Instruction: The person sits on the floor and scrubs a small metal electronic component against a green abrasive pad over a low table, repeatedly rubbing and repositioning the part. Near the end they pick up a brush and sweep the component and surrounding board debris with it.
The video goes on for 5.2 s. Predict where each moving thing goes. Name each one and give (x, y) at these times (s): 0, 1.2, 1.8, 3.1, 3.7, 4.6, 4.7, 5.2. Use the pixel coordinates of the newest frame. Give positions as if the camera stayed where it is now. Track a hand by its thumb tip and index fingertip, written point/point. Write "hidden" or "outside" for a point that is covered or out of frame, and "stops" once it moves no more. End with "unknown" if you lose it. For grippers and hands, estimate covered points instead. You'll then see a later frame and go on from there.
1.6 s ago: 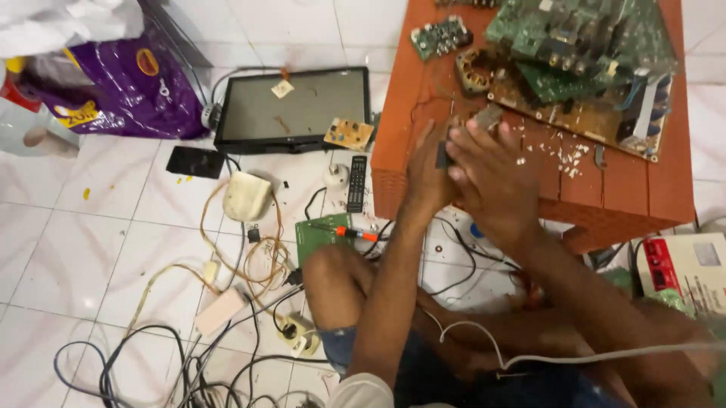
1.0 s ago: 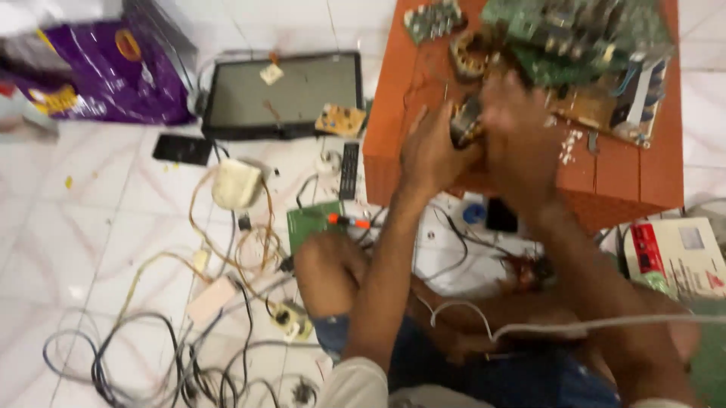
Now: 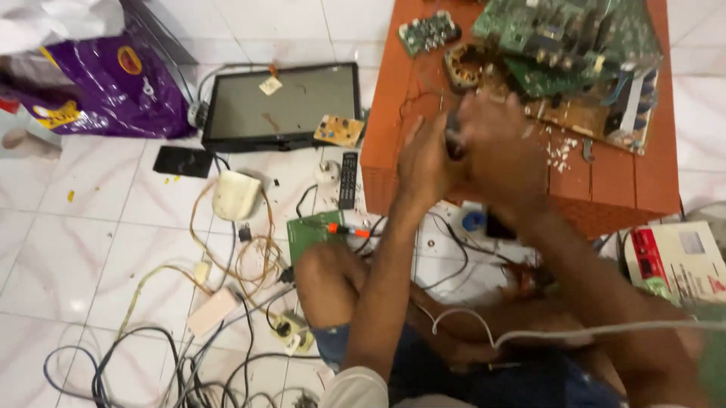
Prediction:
dark green abrasive pad: (455, 122) (502, 197) (506, 210) (455, 127) (485, 114) (458, 131) (481, 118) hidden
left hand: (467, 149)/(458, 116) (478, 159)/(446, 120) (477, 161)/(448, 122) (472, 158)/(454, 127) (470, 156)/(455, 125) (470, 152)/(457, 128) (470, 155)/(455, 125) (472, 158)/(456, 126)
right hand: (467, 130)/(464, 107) (516, 204)/(518, 184) (501, 214)/(513, 183) (466, 141)/(461, 124) (470, 129)/(465, 121) (456, 144)/(453, 136) (463, 131)/(463, 120) (464, 133)/(464, 119)

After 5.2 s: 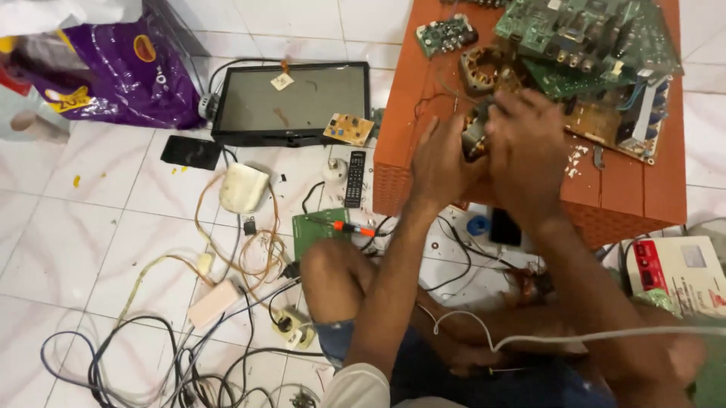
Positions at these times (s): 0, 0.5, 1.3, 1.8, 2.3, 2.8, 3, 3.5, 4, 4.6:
metal motor stator with copper windings: (476, 131) (477, 137) (476, 134) (482, 129) (480, 130) (481, 130) (474, 135) (472, 137) (481, 133) (488, 119)
left hand: (486, 154)/(472, 121) (485, 160)/(469, 121) (490, 153)/(472, 116) (489, 158)/(471, 126) (488, 156)/(469, 125) (491, 160)/(471, 121) (485, 153)/(470, 127) (479, 154)/(466, 115) (496, 156)/(468, 107) (492, 135)/(470, 117)
right hand: (483, 126)/(482, 113) (485, 130)/(484, 117) (487, 134)/(482, 116) (496, 131)/(489, 115) (494, 129)/(488, 110) (495, 123)/(494, 105) (489, 134)/(481, 119) (485, 134)/(484, 116) (588, 142)/(575, 135) (588, 145)/(570, 138)

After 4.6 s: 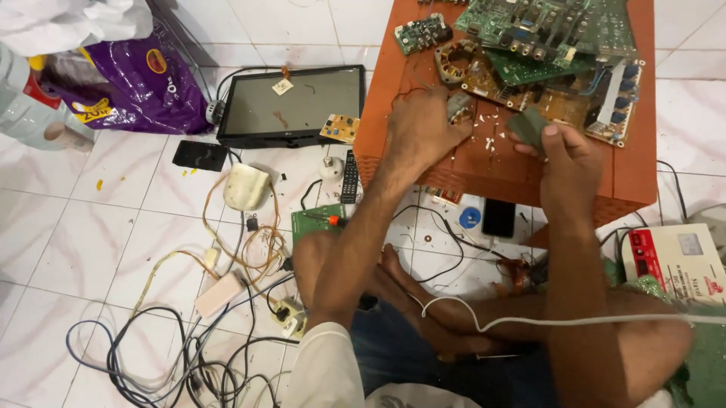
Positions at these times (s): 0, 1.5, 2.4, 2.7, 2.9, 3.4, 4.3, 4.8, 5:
metal motor stator with copper windings: (457, 110) (448, 129) (444, 128) (445, 127) (445, 127) (448, 125) (440, 130) stops
dark green abrasive pad: (530, 129) (458, 105) (434, 114) (426, 117) hidden hidden (433, 123) stops
left hand: (461, 125)/(441, 109) (458, 144)/(441, 123) (457, 138)/(440, 114) (453, 135)/(436, 116) (452, 135)/(433, 123) (452, 134)/(432, 118) (453, 136)/(438, 118) (452, 134)/(436, 120) (449, 134)/(438, 124)
right hand: (548, 129)/(532, 124) (460, 127)/(455, 107) (447, 124)/(447, 109) (435, 136)/(432, 120) (460, 120)/(456, 103) (458, 119)/(452, 99) (448, 138)/(443, 121) (443, 138)/(436, 118) (448, 122)/(449, 108)

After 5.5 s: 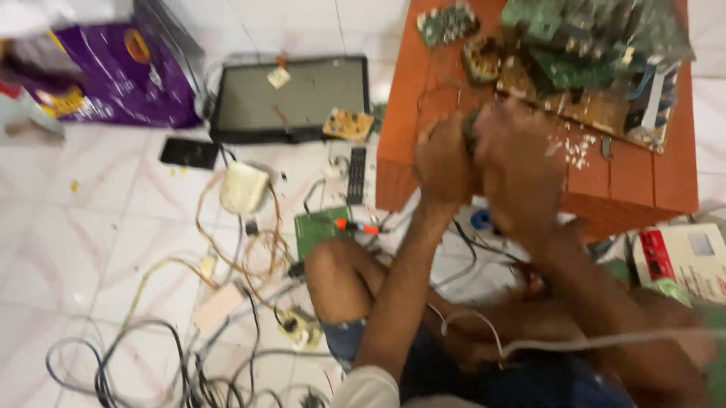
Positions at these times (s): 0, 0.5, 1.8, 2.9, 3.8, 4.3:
dark green abrasive pad: hidden hidden hidden (473, 128) (504, 103) (496, 104)
left hand: (484, 136)/(470, 128) (486, 135)/(468, 122) (488, 136)/(472, 123) (498, 129)/(472, 124) (491, 135)/(470, 120) (482, 132)/(466, 117)
right hand: (490, 142)/(487, 111) (490, 143)/(499, 104) (484, 145)/(495, 100) (473, 159)/(488, 109) (486, 144)/(503, 101) (482, 147)/(497, 103)

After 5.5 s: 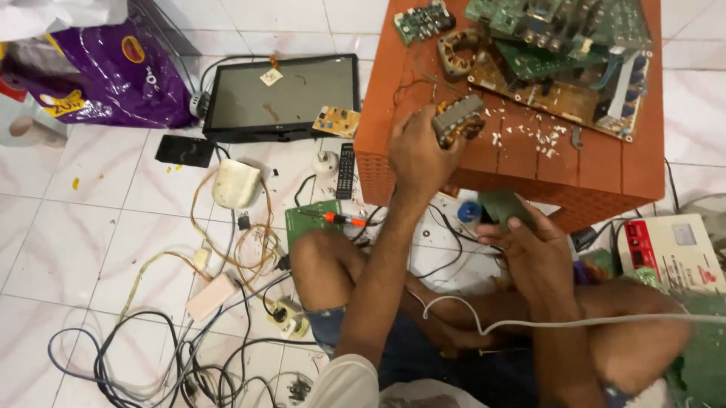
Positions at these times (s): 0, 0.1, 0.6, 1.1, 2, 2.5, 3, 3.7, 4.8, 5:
metal motor stator with copper windings: (458, 120) (458, 120) (461, 122) (467, 118) (463, 139) (451, 138) (440, 142) (441, 135) (453, 125) (450, 126)
dark green abrasive pad: (504, 210) (509, 207) (517, 224) (483, 265) (470, 265) (476, 121) (448, 117) (458, 98) (510, 149) (504, 125)
left hand: (455, 133)/(441, 115) (456, 133)/(441, 114) (461, 136)/(443, 114) (484, 132)/(458, 102) (466, 165)/(446, 127) (459, 163)/(442, 131) (454, 145)/(431, 132) (453, 138)/(430, 129) (459, 142)/(436, 123) (453, 140)/(434, 131)
right hand: (514, 225)/(515, 199) (526, 226)/(519, 198) (518, 233)/(554, 188) (494, 268)/(495, 258) (480, 271)/(477, 257) (479, 138)/(480, 119) (436, 147)/(446, 116) (447, 140)/(456, 104) (533, 149)/(523, 140) (517, 132)/(515, 112)

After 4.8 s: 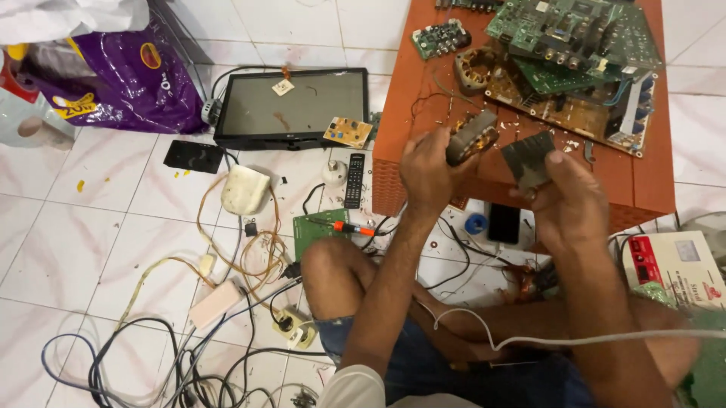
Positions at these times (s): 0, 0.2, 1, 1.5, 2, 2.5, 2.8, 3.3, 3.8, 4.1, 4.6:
metal motor stator with copper windings: (472, 136) (469, 137) (457, 150) (474, 136) (471, 138) (474, 139) (473, 139) (473, 142) stops
dark green abrasive pad: (530, 160) (524, 136) (459, 138) (513, 115) (529, 155) (533, 168) stops
left hand: (478, 153)/(456, 134) (472, 150)/(454, 141) (466, 141)/(453, 145) (474, 153)/(457, 145) stops
right hand: (554, 159)/(543, 151) (539, 142)/(536, 124) (468, 145)/(463, 132) (533, 129)/(528, 125) (549, 142)/(560, 140) (651, 181)/(667, 162) (568, 251)/(608, 219) (518, 274)/(516, 252) (496, 282)/(502, 293) (480, 287)/(488, 301) (456, 304)/(459, 312)

